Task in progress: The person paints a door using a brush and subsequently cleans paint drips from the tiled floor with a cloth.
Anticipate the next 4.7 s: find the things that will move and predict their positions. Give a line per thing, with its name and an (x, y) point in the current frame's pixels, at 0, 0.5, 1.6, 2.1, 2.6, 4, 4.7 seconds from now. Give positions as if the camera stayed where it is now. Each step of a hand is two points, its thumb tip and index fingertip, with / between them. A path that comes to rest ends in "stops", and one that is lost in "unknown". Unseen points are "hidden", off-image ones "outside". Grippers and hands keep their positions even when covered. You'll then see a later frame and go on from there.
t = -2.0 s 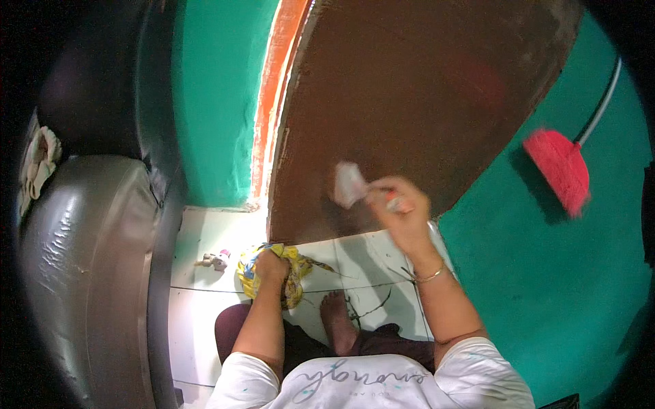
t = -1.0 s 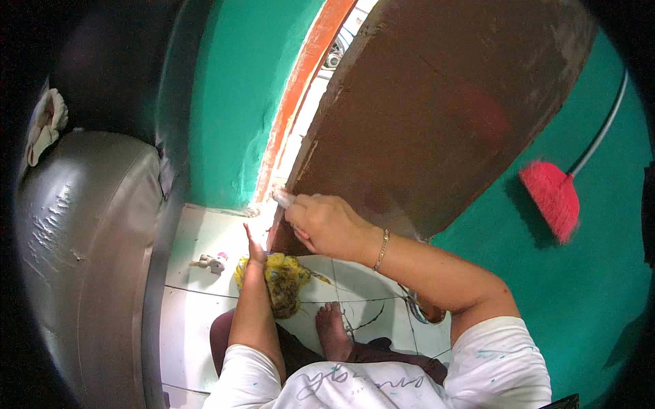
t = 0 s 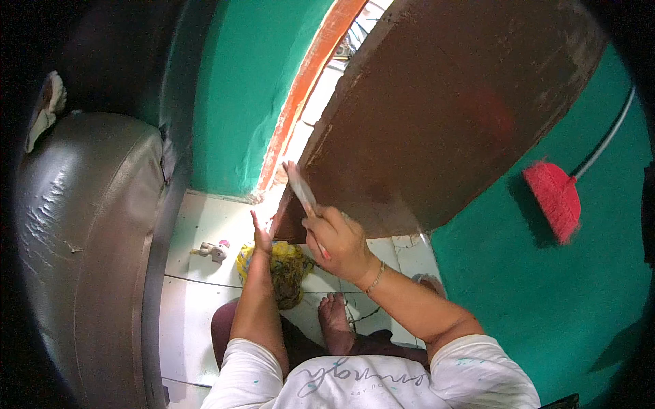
paintbrush: (305, 199) hidden hidden (413, 48) hidden hidden outside
brown wooden door: (435, 118) (446, 110) (446, 104) (460, 108) (431, 105) (444, 102) (427, 116)
left hand: (252, 213)/(256, 208) (275, 223)/(247, 211) (269, 223)/(245, 211) (275, 225)/(249, 213) (264, 226)/(249, 212) (262, 227)/(239, 212) (255, 226)/(237, 211)
right hand: (312, 232)/(306, 222) (282, 114)/(301, 109) unknown

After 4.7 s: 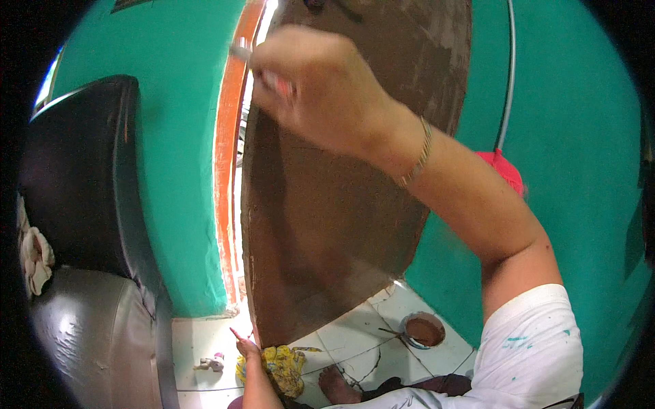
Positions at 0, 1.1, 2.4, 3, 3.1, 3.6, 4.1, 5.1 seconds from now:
paintbrush: (261, 67) (453, 305) (446, 345) outside outside stops
yellow and blue patterned cloth: (279, 368) (293, 367) (285, 376) (320, 351) (334, 344) (397, 356) (397, 356) (387, 340)
brown wooden door: (343, 184) (325, 225) (325, 225) (325, 225) (325, 225) (325, 225) (325, 225) (338, 245)
round can of brown paint with stirring stick: (423, 330) (423, 330) (439, 331) (535, 403) outside outside outside outside
left hand: (244, 333)/(224, 325) (270, 363)/(257, 355) (272, 374)/(255, 361) (304, 337)/(296, 331) (316, 327)/(310, 323) (289, 312)/(283, 305) (188, 277)/(206, 281) (192, 310)/(222, 315)
right hand: (274, 83)/(282, 76) (475, 304)/(468, 304) (443, 345)/(443, 341) outside outside outside (473, 373)/(474, 373) (401, 288)/(405, 288)

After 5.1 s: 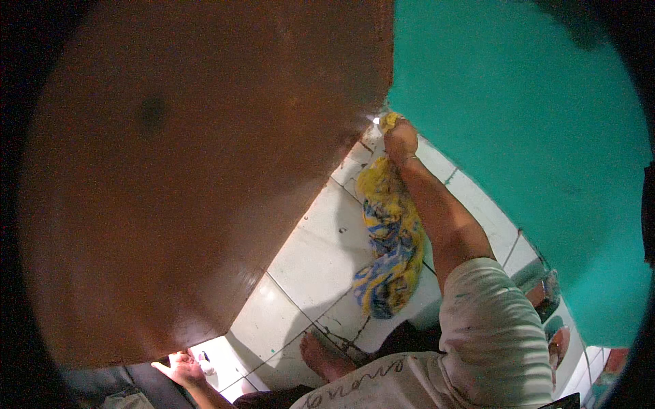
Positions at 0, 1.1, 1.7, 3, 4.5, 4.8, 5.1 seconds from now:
yellow and blue patterned cloth: (389, 230) (405, 230) (402, 225) (384, 242) (376, 224) (383, 217) (382, 214)
brown wooden door: (194, 169) (246, 163) (247, 164) (246, 155) (264, 137) (265, 126) (258, 130)
left hand: (152, 366)/(171, 345) (163, 337)/(187, 311) (161, 331)/(184, 310) (159, 334)/(180, 312) (155, 332)/(177, 315) (160, 330)/(184, 310) (154, 329)/(176, 310)
right hand: (387, 131)/(395, 127) (386, 142)/(394, 137) (367, 155)/(366, 150) (371, 160)/(368, 157) (384, 123)/(388, 116) (385, 134)/(387, 132) (391, 122)/(393, 123)

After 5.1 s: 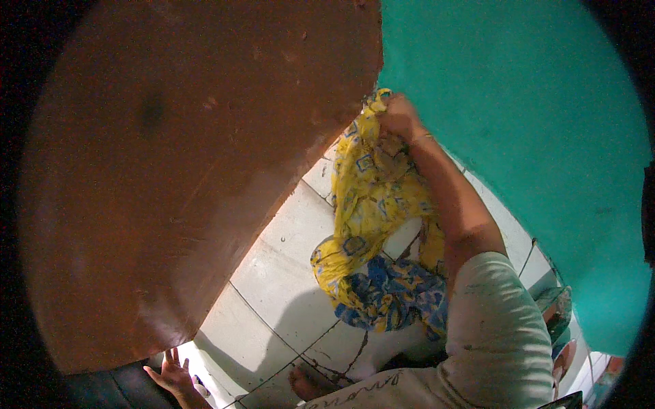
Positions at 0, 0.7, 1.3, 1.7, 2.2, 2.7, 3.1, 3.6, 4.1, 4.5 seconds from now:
yellow and blue patterned cloth: (370, 227) (372, 227) (363, 233) (372, 251) (367, 254) (360, 301) (371, 280) (326, 346) (548, 401) hidden
brown wooden door: (184, 169) (192, 158) (189, 162) (182, 174) (182, 174) (175, 159) (158, 175) (148, 154) (124, 184) (114, 222)
left hand: (144, 367)/(161, 345) (149, 360)/(169, 338) (145, 365)/(166, 349) (144, 372)/(164, 350) (145, 369)/(164, 348) (151, 360)/(171, 343) (157, 354)/(176, 333) (159, 333)/(160, 319) (153, 345)/(171, 321) (180, 362)/(210, 348)
right hand: (377, 115)/(379, 115) (372, 122)/(378, 116) (367, 122)/(371, 115) (390, 161)/(394, 158) (362, 160)/(365, 153) (280, 302)/(265, 295) (364, 225)/(373, 203) (338, 306)/(332, 288) unknown

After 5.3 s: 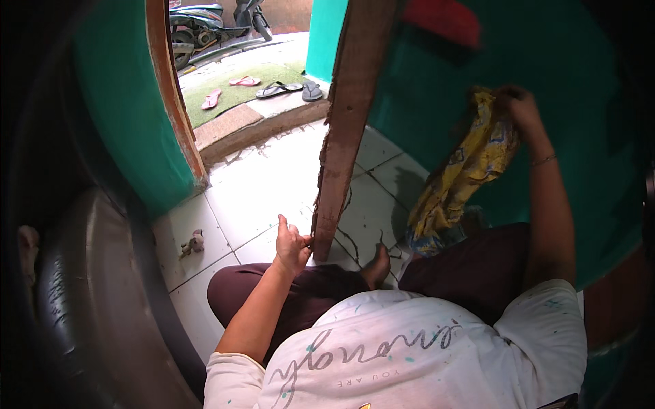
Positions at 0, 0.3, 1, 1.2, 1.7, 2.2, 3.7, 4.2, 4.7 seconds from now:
yellow and blue patterned cloth: (466, 169) (453, 178) hidden hidden hidden (453, 248) (375, 221) (360, 253) (349, 186)
brown wooden door: (348, 118) (374, 130) (461, 131) (472, 152) (481, 144) (438, 129) (472, 171) stops
left hand: (280, 216)/(294, 227) (285, 216)/(312, 227) (312, 226)/(338, 239) (307, 223)/(335, 238) (322, 222)/(342, 246) (328, 228)/(348, 256) (263, 183)/(279, 188) (219, 233)/(204, 227) (214, 237)/(200, 232)
right hand: (499, 99)/(494, 93) (472, 111)/(467, 111) (459, 239)/(462, 232) (464, 258)/(468, 251) (457, 239)/(462, 231) (472, 211)/(478, 204) (383, 196)/(385, 192) (352, 227)/(368, 227) (359, 158)/(374, 147)

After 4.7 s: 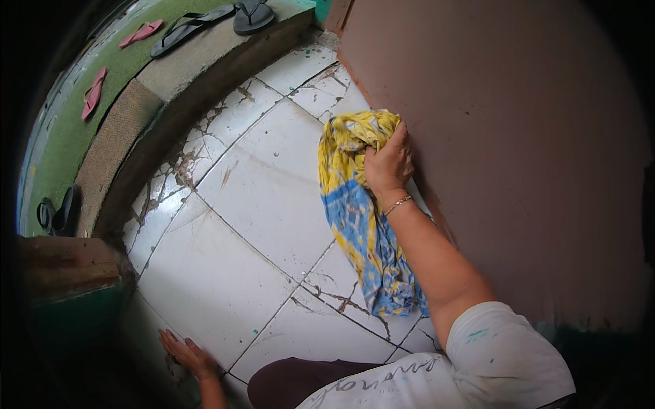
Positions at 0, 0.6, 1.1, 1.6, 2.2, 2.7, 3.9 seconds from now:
yellow and blue patterned cloth: (360, 204) (330, 187) (333, 174) (335, 177) (303, 118) (306, 116) (302, 112)
left hand: (188, 338)/(166, 331) (201, 342)/(171, 335) (194, 332)/(169, 338) (223, 215)/(177, 259) (229, 212)/(181, 255) (231, 207)/(177, 253) (232, 204)/(173, 248)
right hand: (371, 145)/(399, 125) (311, 138)/(325, 121) (314, 136)/(338, 122) (316, 140)/(340, 123) (300, 60)/(313, 50) (308, 62)/(313, 59) (308, 55)/(311, 56)

